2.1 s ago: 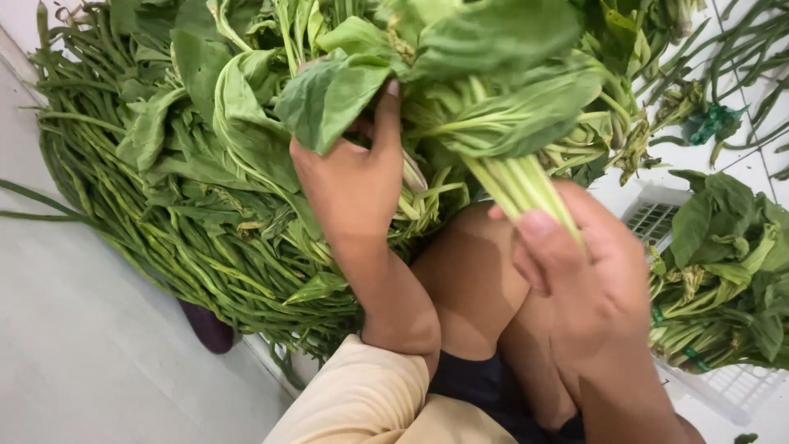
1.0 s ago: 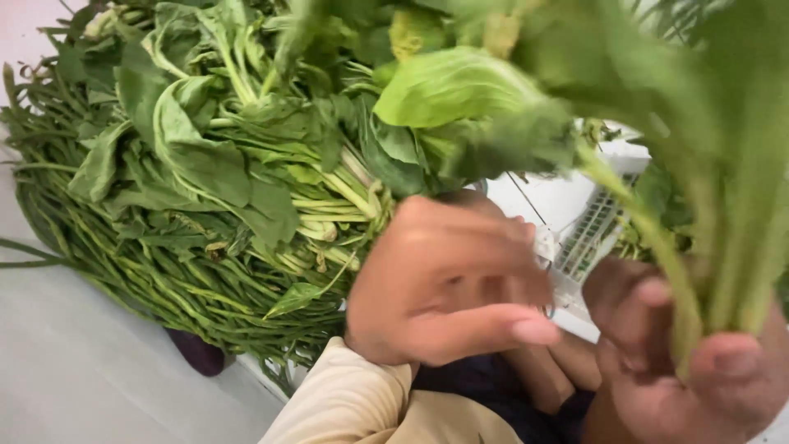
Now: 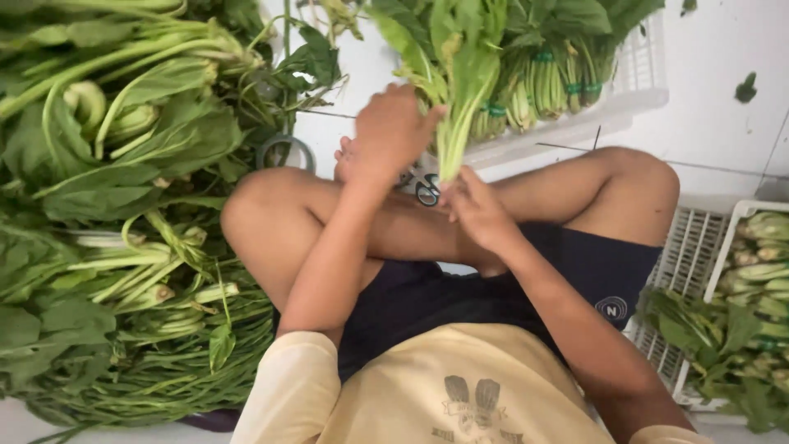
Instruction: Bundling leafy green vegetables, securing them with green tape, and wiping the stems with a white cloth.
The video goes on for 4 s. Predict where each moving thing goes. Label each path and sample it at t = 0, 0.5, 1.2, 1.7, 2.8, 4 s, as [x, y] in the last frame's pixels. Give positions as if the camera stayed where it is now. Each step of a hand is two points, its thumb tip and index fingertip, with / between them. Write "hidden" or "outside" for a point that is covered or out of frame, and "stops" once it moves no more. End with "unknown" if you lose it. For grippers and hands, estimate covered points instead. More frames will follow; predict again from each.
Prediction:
bunch of leafy greens: [459, 74] [457, 98] [468, 88] [467, 95] [467, 79] [468, 87]
crumpled white cloth: [407, 178] [391, 172] [456, 200] [478, 159] [467, 179] [483, 208]
left hand: [439, 110]/[411, 109] [392, 159]/[386, 133] [450, 184]/[446, 179] [461, 126]/[444, 130] [468, 130]/[445, 127] [468, 128]/[449, 129]
right hand: [451, 190]/[441, 177] [446, 205]/[451, 197] [469, 194]/[460, 172] [474, 184]/[471, 156] [463, 208]/[462, 177] [487, 213]/[483, 199]

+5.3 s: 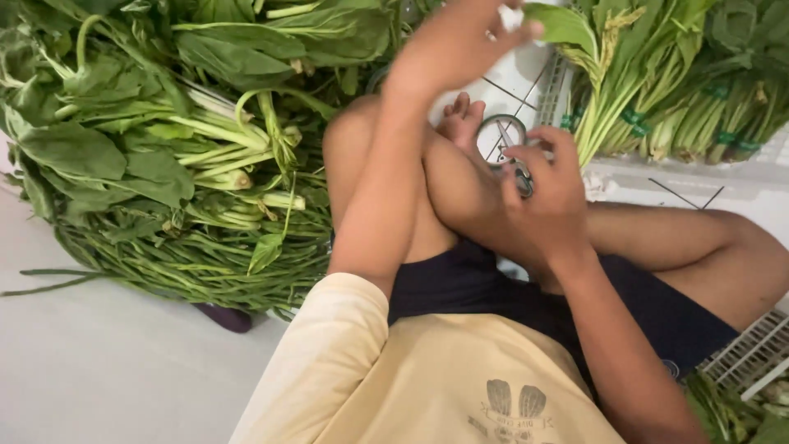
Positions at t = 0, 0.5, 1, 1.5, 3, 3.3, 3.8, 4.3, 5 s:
green printed tape roll: [502, 139] [489, 143] [492, 105] [578, 118] [648, 178] [634, 168] [646, 172] [645, 167] [611, 143]
left hand: [531, 31]/[508, 14] [519, 31]/[505, 18] [515, 70]/[513, 46] [560, 101]/[601, 75] [641, 180]/[661, 156] [655, 222]/[688, 193] [636, 196]/[626, 183] [630, 187]/[615, 175] [637, 170]/[590, 148]
right hand: [509, 171]/[509, 153] [503, 128]/[501, 111] [493, 114]/[508, 93] [583, 127]/[603, 95] [684, 206]/[647, 190] [657, 200]/[621, 174] [661, 213]/[703, 183] [647, 191]/[659, 190] [664, 169]/[656, 164]

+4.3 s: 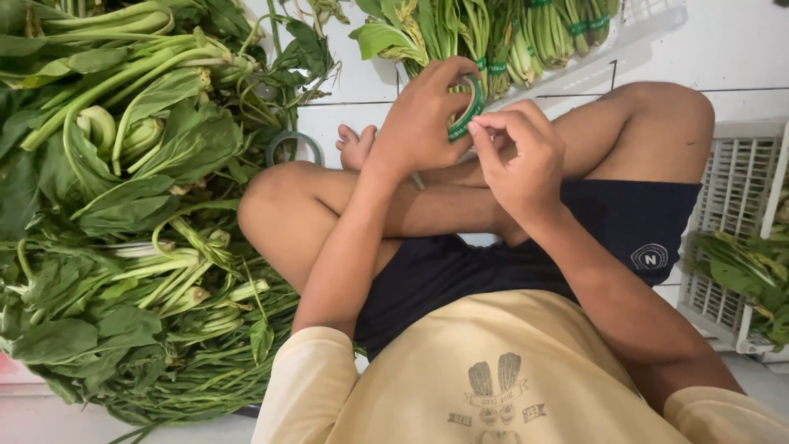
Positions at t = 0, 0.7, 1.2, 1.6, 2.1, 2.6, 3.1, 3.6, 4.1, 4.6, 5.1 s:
bunch of leafy greens: [432, 39] [432, 39] [432, 39] [432, 39] [432, 39] [432, 39] [432, 39] [427, 51] [427, 50] [433, 44] [454, 31]
green printed tape roll: [462, 109] [431, 105] [393, 100] [394, 102] [401, 102] [400, 105] [401, 107] [402, 110] [395, 106] [398, 99] [417, 94]
left hand: [474, 128]/[453, 126] [459, 115]/[417, 118] [422, 91]/[392, 101] [409, 97]/[388, 105] [421, 97]/[378, 105] [419, 98]/[379, 111] [422, 110]/[388, 113] [420, 114]/[388, 112] [417, 107]/[389, 111] [426, 98]/[394, 119] [444, 94]/[427, 89]
right hand: [474, 127]/[478, 122] [489, 99]/[484, 98] [489, 93]/[482, 92] [472, 104]/[471, 103] [474, 106]/[469, 105] [470, 105]/[466, 104] [455, 101]/[459, 96] [442, 120]/[448, 101] [444, 124]/[450, 101] [465, 112]/[454, 95] [479, 104]/[460, 91]

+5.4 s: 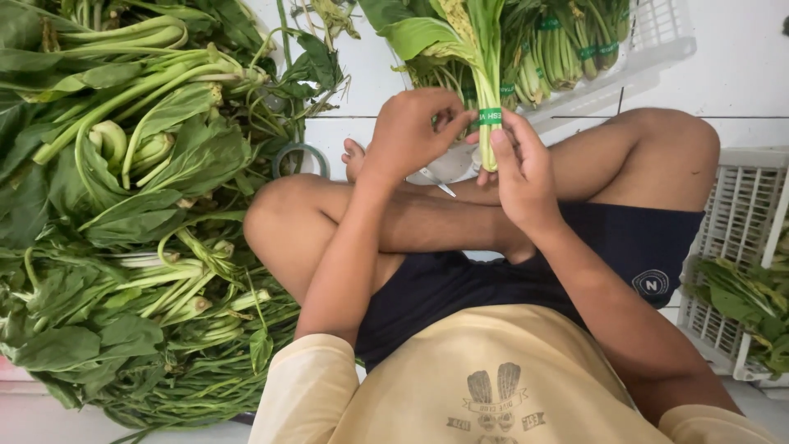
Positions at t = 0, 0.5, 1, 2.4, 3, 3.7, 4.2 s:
bunch of leafy greens: [478, 59] [464, 56] [458, 57] [465, 56] [468, 57] stops
green printed tape roll: [444, 121] [452, 117] [491, 106] [530, 113] [537, 118] [529, 117] [532, 113]
left hand: [465, 116]/[456, 128] [482, 110]/[456, 134] [465, 99]/[466, 115] [470, 93]/[468, 93] [475, 95]/[469, 96] [445, 83]/[466, 86] [459, 95]/[451, 73]
right hand: [497, 131]/[487, 106] [467, 147]/[478, 110] [523, 108]/[511, 93] [511, 106]/[545, 86] [525, 107]/[532, 100] [517, 105]/[527, 113] [518, 104]/[528, 107]

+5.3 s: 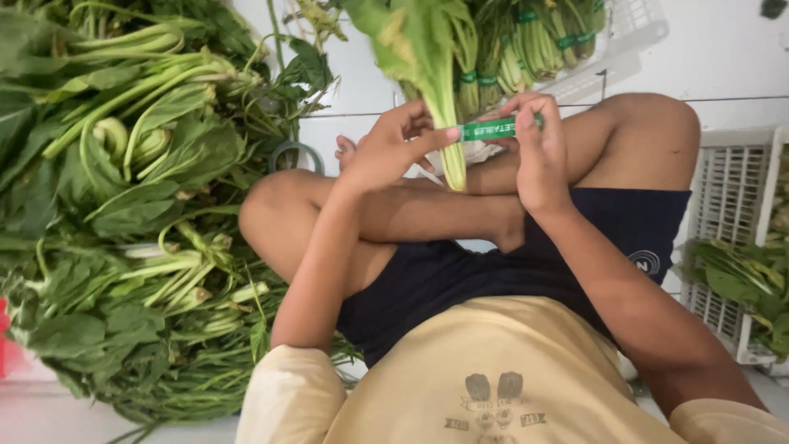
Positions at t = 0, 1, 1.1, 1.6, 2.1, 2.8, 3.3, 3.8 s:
bunch of leafy greens: [429, 68] [274, 143] [276, 141] [284, 140] [299, 136] [349, 154] stops
green printed tape roll: [518, 126] [339, 156] [340, 153] [348, 154] [361, 160] [414, 182] [408, 180] [398, 179]
blue-handled scissors: [425, 173] [425, 173] [425, 173] [349, 155] [371, 195] [437, 209] [438, 242] [420, 235]
left hand: [451, 137]/[449, 124] [319, 176]/[302, 167] [323, 175]/[305, 167] [327, 173]/[309, 162] [337, 177]/[322, 168] [389, 202]/[378, 191] [378, 196]/[376, 191] [372, 194]/[375, 191]
right hand: [528, 108]/[518, 121] [384, 175]/[366, 157] [376, 178]/[371, 154] [372, 179]/[371, 151] [410, 225]/[386, 180] [449, 233]/[466, 223] [458, 268]/[448, 248] [439, 252]/[429, 241]

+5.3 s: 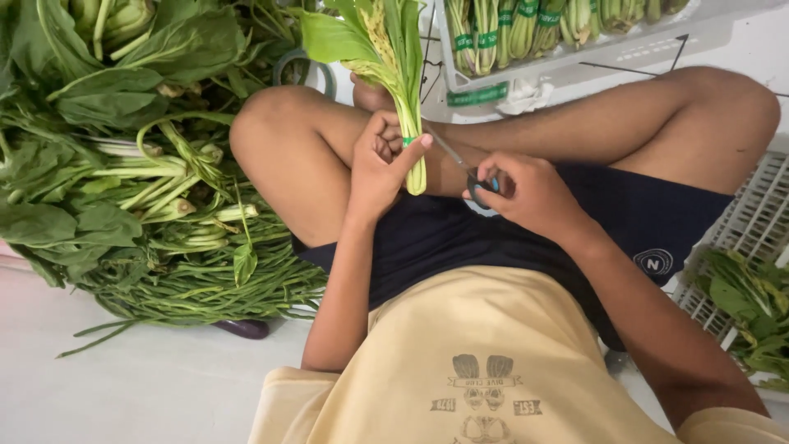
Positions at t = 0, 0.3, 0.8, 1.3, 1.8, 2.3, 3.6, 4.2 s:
bunch of leafy greens: [394, 72] [399, 38] [443, 29] [451, 35] [445, 40] [428, 31] [383, 34] [390, 38]
crumpled white cloth: [525, 95] [525, 95] [518, 84] [478, 104] [480, 172] [472, 173] [437, 148] [444, 160]
blue-handled scissors: [469, 173] [460, 138] [476, 142] hidden hidden hidden hidden hidden
left hand: [429, 139]/[414, 126] [408, 112]/[411, 105] [442, 106]/[449, 96] [458, 124]/[458, 101] [458, 122]/[452, 104] [442, 112]/[449, 95] [410, 111]/[418, 96] [418, 114]/[422, 94]
right hand: [479, 192]/[483, 177] [501, 157]/[495, 147] [524, 97]/[530, 79] [496, 124]/[487, 73] [484, 164]/[477, 165] [475, 165]/[462, 169] [436, 152]/[423, 144] [436, 165]/[428, 164]

